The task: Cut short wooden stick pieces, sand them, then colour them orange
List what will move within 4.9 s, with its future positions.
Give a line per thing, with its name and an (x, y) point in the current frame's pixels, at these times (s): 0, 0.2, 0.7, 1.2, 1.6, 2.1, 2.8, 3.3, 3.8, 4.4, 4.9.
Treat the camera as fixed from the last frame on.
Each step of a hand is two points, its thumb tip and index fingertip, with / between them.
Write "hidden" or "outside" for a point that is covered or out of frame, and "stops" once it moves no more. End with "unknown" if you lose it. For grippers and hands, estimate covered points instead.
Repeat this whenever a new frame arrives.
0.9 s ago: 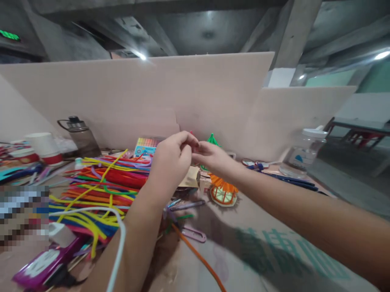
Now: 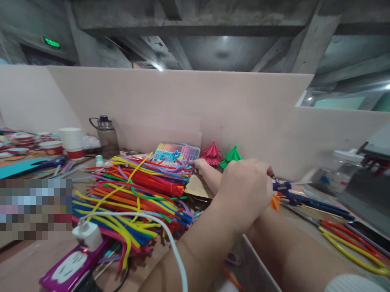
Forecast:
clear plastic marker case: (178, 152) (175, 151) (303, 181) (380, 259) (367, 256) (364, 256) outside outside (344, 258) (341, 259) (347, 261)
left hand: (261, 173)/(271, 179) (259, 174)/(269, 178) (283, 155)/(265, 131) (324, 229)/(300, 215) (323, 235)/(302, 219) (324, 231)/(304, 217) (333, 279)/(334, 278) (318, 284)/(327, 256) (295, 210)/(294, 195) (293, 211)/(293, 197) (298, 217)/(297, 210)

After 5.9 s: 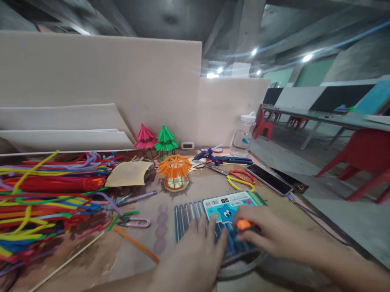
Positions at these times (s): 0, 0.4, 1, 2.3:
clear plastic marker case: (219, 227) (221, 211) (212, 192) (218, 191)
orange marker pen: (245, 225) (249, 241) (226, 175) (268, 159)
left hand: (222, 270)/(227, 228) (221, 242)/(232, 219) (188, 189)/(186, 177) (187, 185)/(185, 182)
right hand: (238, 232)/(239, 235) (238, 242)/(237, 232) (217, 177)/(225, 179) (253, 166)/(248, 165)

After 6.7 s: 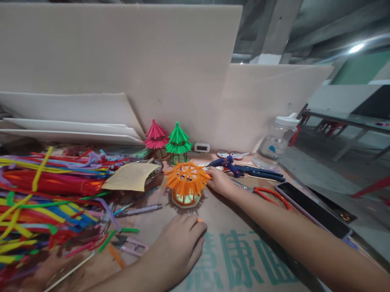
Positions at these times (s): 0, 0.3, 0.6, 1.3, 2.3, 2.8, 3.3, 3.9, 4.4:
orange marker pen: hidden (213, 180) (229, 203) (256, 216) (251, 212) (250, 210) (248, 232) (253, 227) (273, 205)
orange marker cap: (200, 220) (200, 220) (200, 220) hidden hidden hidden hidden hidden (214, 211)
bunch of short wooden stick pieces: (206, 170) (210, 174) (218, 197) hidden (220, 194) (223, 221) (228, 225) (233, 230) (247, 235)
left hand: (200, 238)/(205, 237) (201, 237)/(205, 237) (201, 234)/(206, 234) (226, 191)/(225, 179) (233, 206)/(223, 196) (212, 233)/(211, 223) (223, 237)/(222, 234) (223, 233)/(225, 232) (258, 231)/(242, 203)
right hand: (203, 180)/(204, 181) (209, 185)/(210, 186) (220, 203)/(220, 202) (245, 210)/(245, 205) (243, 204)/(242, 203) (241, 204)/(240, 204) (234, 235)/(235, 224) (237, 220)/(238, 218) (261, 193)/(257, 191)

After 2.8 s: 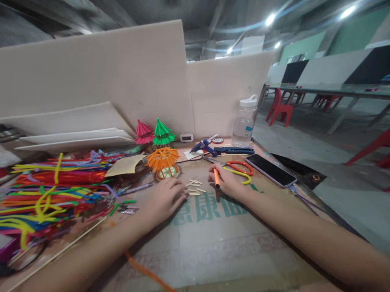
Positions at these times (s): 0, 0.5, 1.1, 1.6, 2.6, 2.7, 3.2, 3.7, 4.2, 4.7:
orange marker pen: (216, 178) (212, 191) (216, 188) (228, 169) (231, 165) (230, 166) (224, 176) (217, 201) (225, 173) (228, 172)
orange marker cap: hidden hidden hidden (190, 182) (184, 190) (183, 190) (178, 189) stops
bunch of short wooden stick pieces: (195, 187) (196, 188) (195, 188) (199, 187) (211, 181) stops
single short wooden stick piece: hidden hidden hidden hidden (196, 181) (196, 181) (199, 184) (201, 187) (203, 190) hidden
left hand: (186, 195)/(187, 191) (196, 198)/(196, 197) (196, 196)/(199, 196) (223, 192)/(215, 176) (176, 191)/(181, 193) (177, 193)/(184, 191) (217, 188)/(216, 179) (202, 189)/(201, 191) (201, 191)/(202, 193) (214, 188)/(212, 187)
right hand: (209, 175)/(210, 175) (203, 196)/(204, 188) (205, 185)/(206, 184) (217, 162)/(218, 162) (220, 159)/(221, 160) (219, 159)/(220, 160) (211, 172)/(214, 170) (203, 195)/(206, 191) (214, 167)/(216, 167) (216, 165)/(218, 166)

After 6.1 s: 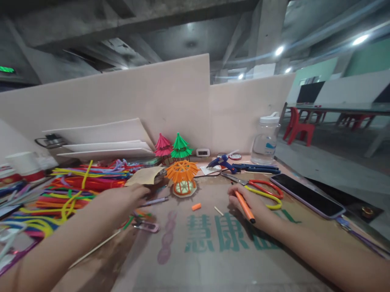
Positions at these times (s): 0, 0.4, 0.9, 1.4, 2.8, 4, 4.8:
orange marker pen: (244, 206) (247, 203) (250, 203) (249, 205) (248, 192) (245, 192) (249, 199)
single short wooden stick piece: (218, 211) (218, 211) (221, 216) (223, 217) (227, 218) (227, 218) (223, 208)
right hand: (227, 197)/(230, 198) (230, 194)/(232, 195) (233, 196)/(227, 198) (226, 207)/(236, 209) (229, 189)/(233, 195) (227, 191)/(231, 197) (227, 197)/(230, 200)

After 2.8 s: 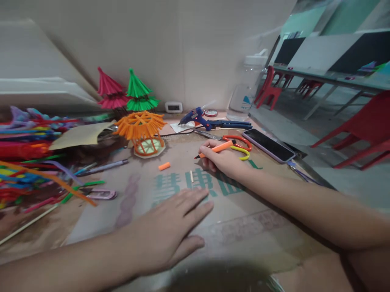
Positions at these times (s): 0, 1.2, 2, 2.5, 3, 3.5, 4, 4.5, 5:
single short wooden stick piece: (191, 176) (191, 176) (191, 168) (194, 169) stops
left hand: (205, 248)/(216, 217) (177, 267)/(169, 284) (192, 184)/(196, 176) (193, 187)/(200, 179) stops
right hand: (199, 148)/(203, 154) (196, 150)/(201, 156) (196, 156)/(199, 159) (200, 153)/(205, 157) (200, 157)/(203, 159) (201, 159)/(204, 162) (201, 160)/(204, 162) (200, 156)/(204, 159) (200, 159)/(204, 162)

